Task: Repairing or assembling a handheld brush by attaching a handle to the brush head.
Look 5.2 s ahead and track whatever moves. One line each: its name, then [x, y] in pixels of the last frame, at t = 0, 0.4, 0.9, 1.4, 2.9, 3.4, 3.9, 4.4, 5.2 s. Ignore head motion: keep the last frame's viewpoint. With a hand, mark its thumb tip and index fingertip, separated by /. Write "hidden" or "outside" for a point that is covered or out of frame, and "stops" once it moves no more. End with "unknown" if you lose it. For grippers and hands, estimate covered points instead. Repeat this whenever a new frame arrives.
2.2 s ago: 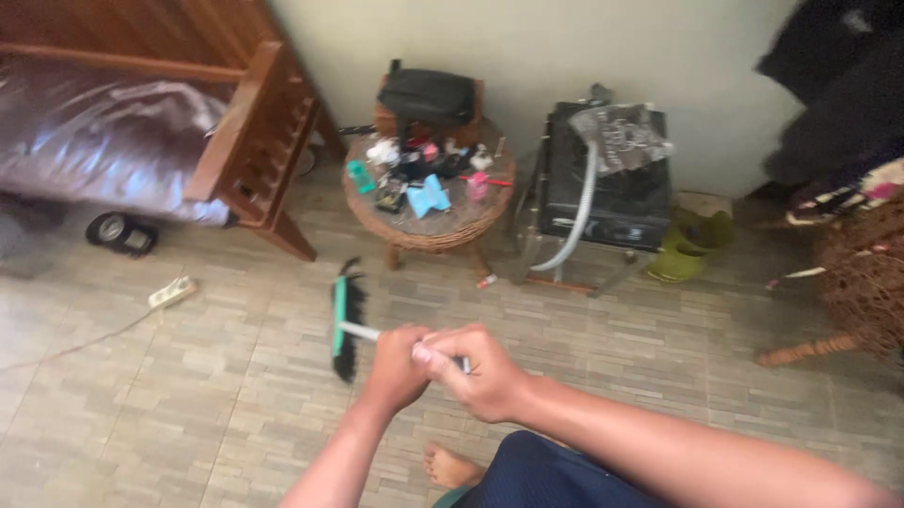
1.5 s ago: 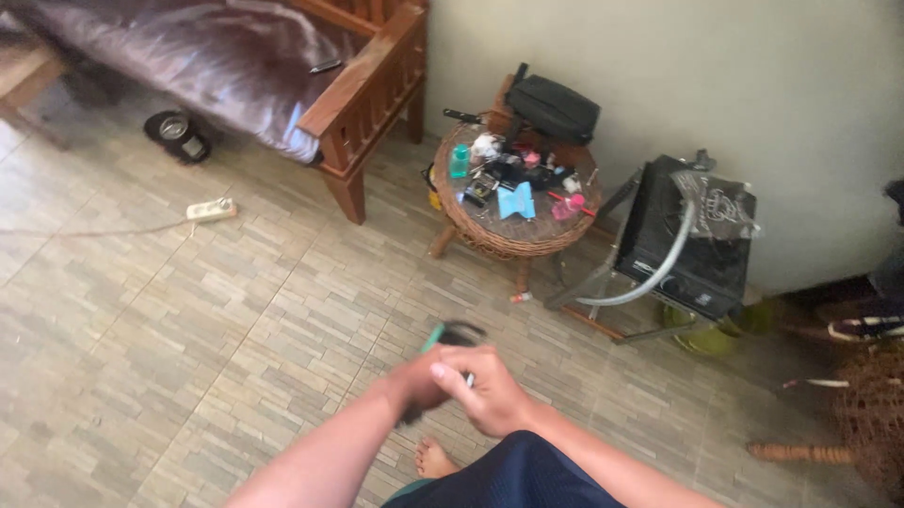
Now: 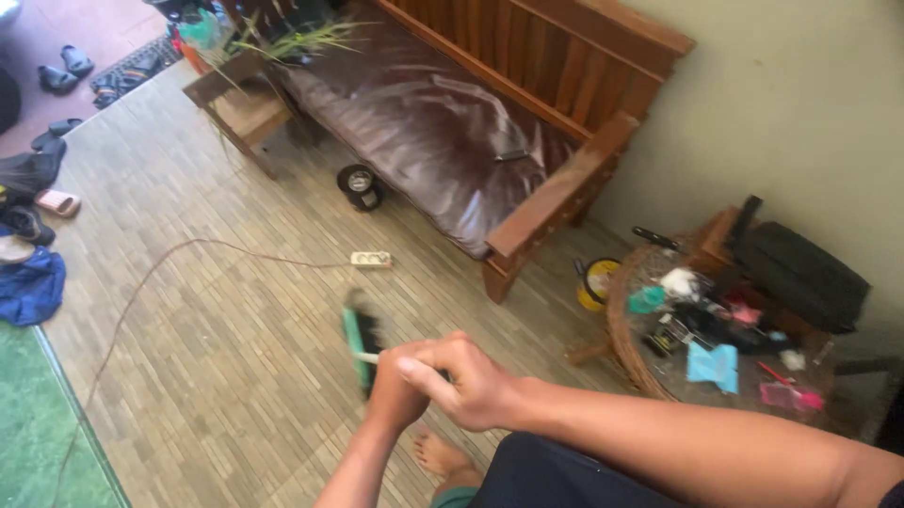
green broom with black bristles and white handle: [367, 357] [348, 431] [137, 429] [223, 495] [31, 360] outside [52, 242] outside [16, 150]
left hand: [441, 365]/[439, 364] [376, 368]/[375, 350] [243, 387]/[245, 405] [254, 382]/[262, 387] [90, 333]/[58, 339] [2, 325]/[13, 324] [126, 245]/[114, 251] [54, 228]/[39, 236] [59, 190]/[65, 200]
right hand: [401, 368]/[419, 384] [271, 345]/[305, 368] [157, 417]/[208, 420] [166, 372]/[200, 353] outside outside outside outside outside

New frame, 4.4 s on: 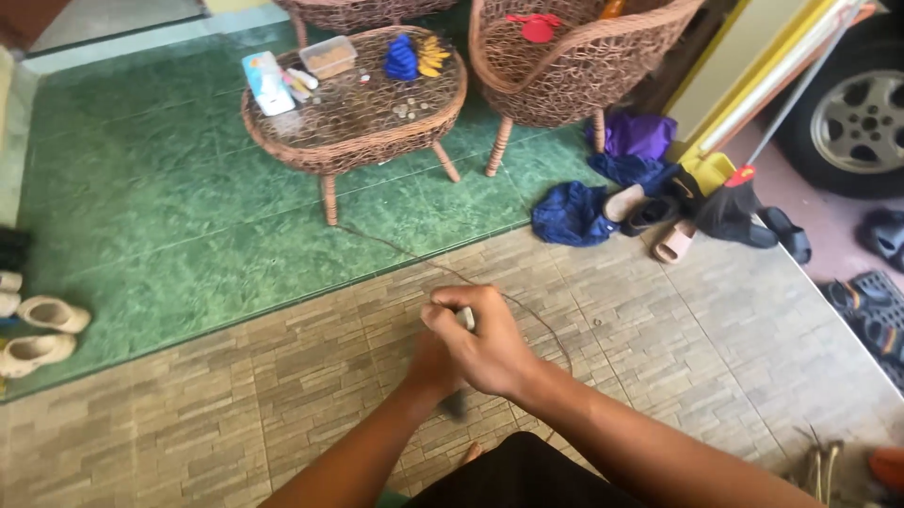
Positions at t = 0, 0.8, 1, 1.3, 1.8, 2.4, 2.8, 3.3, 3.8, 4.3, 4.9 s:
green broom with black bristles and white handle: [463, 320] [575, 336] [550, 257] [491, 226] [581, 201] [598, 168] [695, 213] [843, 184] [774, 207] outside [781, 154]
left hand: [477, 344]/[471, 328] [556, 325]/[544, 327] [577, 276]/[563, 248] [555, 231]/[551, 244] [608, 236]/[610, 225] [657, 175]/[659, 174] [736, 219]/[733, 224] [824, 203]/[805, 193] [821, 228]/[816, 228] outside [888, 159]/[871, 169]
right hand: [426, 311]/[436, 321] [488, 307]/[496, 319] [522, 236]/[533, 255] [548, 212]/[545, 236] [569, 147]/[575, 164] [685, 115]/[689, 138] [767, 167]/[772, 188] [882, 131]/[882, 154] [876, 170]/[876, 195] outside outside

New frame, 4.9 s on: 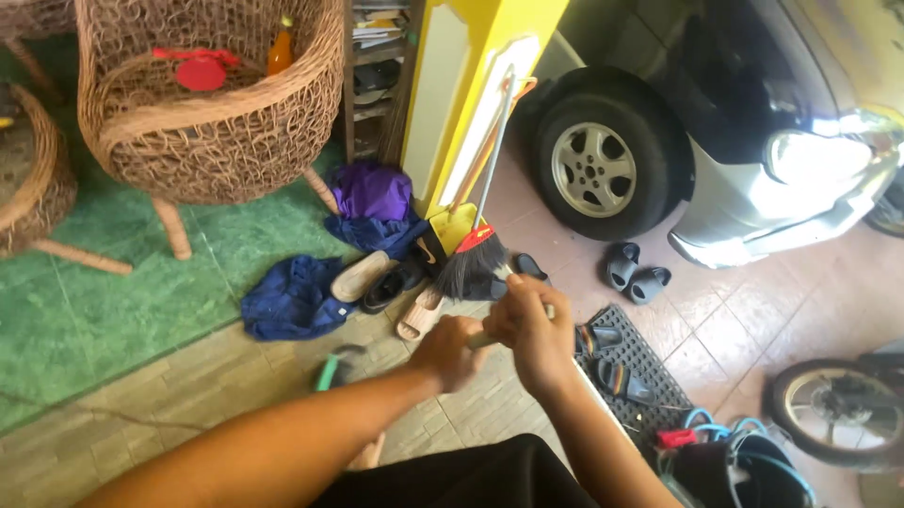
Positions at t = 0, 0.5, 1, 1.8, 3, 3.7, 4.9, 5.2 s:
green broom with black bristles and white handle: [333, 370] [384, 383] [598, 350] [638, 356] [619, 368] [626, 386] [694, 353] [723, 327]
left hand: [491, 340]/[483, 346] [484, 351]/[488, 354] [621, 346]/[608, 349] [673, 336]/[657, 336] [646, 377]/[636, 351] [670, 351]/[660, 347] [621, 364]/[612, 346] [698, 346]/[678, 319]
right hand: [512, 276]/[517, 314] [512, 300]/[525, 331] [654, 304]/[652, 326] [733, 288]/[725, 321] [683, 361]/[674, 373] [706, 307]/[723, 338] [708, 343]/[698, 357] [768, 309]/[752, 331]

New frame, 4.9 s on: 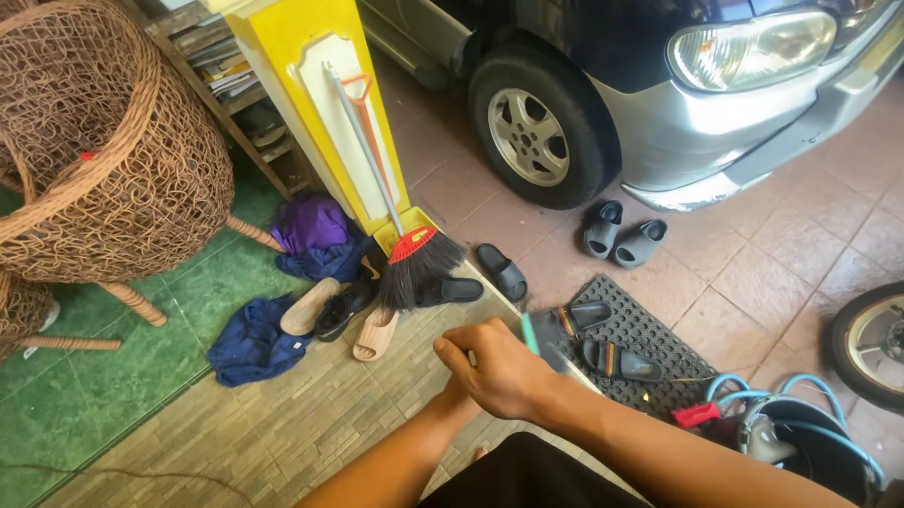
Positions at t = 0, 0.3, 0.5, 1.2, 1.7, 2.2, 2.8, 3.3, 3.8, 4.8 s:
green broom with black bristles and white handle: [534, 339] [498, 312] [436, 344] [434, 485] [323, 453] outside outside outside outside outside
left hand: [503, 358]/[495, 338] [524, 332]/[503, 304] [501, 342]/[490, 342] [465, 392]/[460, 376] [397, 485]/[379, 445] outside outside outside outside outside
right hand: [438, 342]/[453, 357] [451, 295]/[465, 321] [472, 299]/[483, 335] [390, 425]/[420, 428] outside outside outside outside outside unknown

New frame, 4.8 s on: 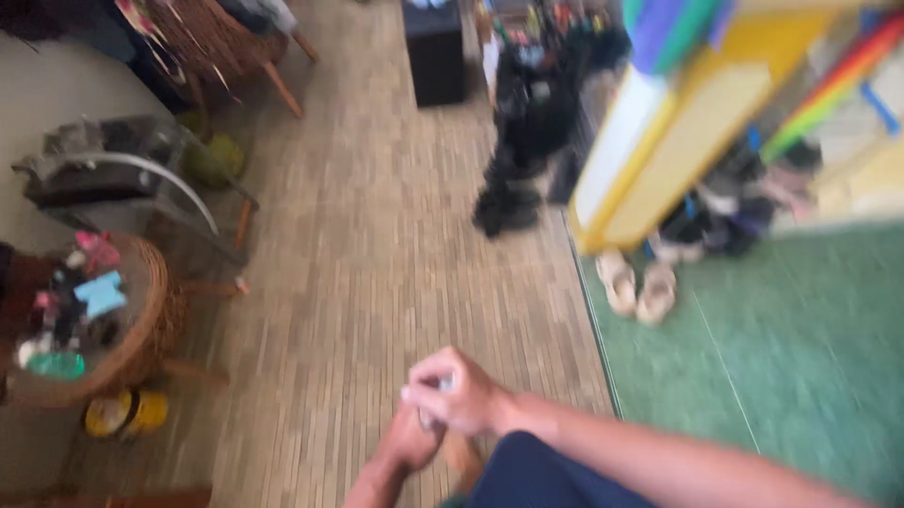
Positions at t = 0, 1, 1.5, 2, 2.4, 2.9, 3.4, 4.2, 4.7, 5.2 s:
green broom with black bristles and white handle: [428, 416] [325, 106] [306, 8] outside outside outside outside outside outside outside
left hand: [448, 408]/[454, 384] [352, 124]/[354, 112] [358, 18]/[362, 19] outside outside outside outside outside outside outside
right hand: [409, 402]/[428, 418] [292, 68]/[308, 75] outside outside outside outside outside outside outside outside

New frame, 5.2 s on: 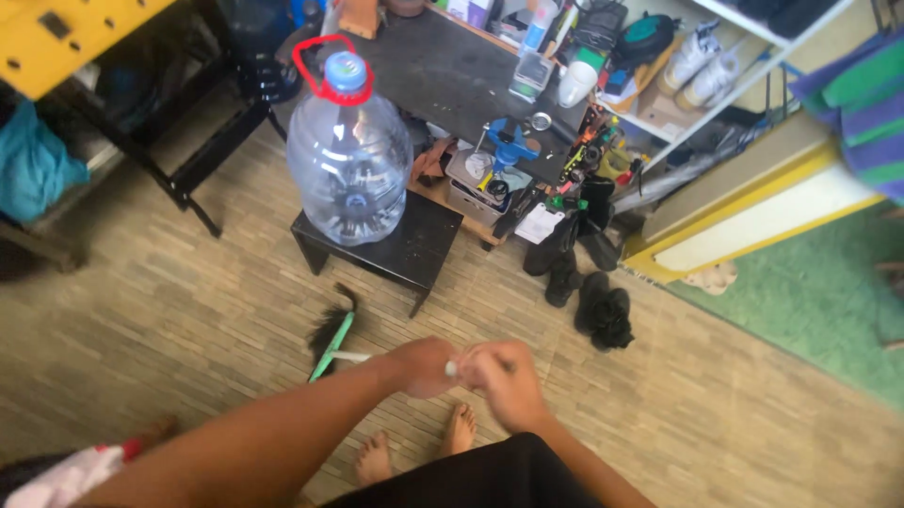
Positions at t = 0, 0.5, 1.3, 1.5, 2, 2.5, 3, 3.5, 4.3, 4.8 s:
green broom with black bristles and white handle: [353, 357] [368, 377] [579, 417] [578, 426] [756, 451] [665, 366] [777, 319] [730, 337] [825, 373] [894, 384]
left hand: [474, 381]/[464, 384] [472, 372]/[471, 375] [671, 429]/[676, 409] [658, 450]/[661, 448] [770, 496]/[764, 496] [731, 416]/[738, 423] [813, 382]/[816, 388] [768, 383]/[764, 385] [863, 412]/[860, 413] [855, 431]/[858, 420]
right hand: [471, 360]/[470, 375] [494, 345]/[504, 371] [755, 417]/[762, 455] [721, 444]/[725, 481] outside [839, 431]/[825, 444] outside/[889, 374] [875, 359]/[867, 393] outside outside

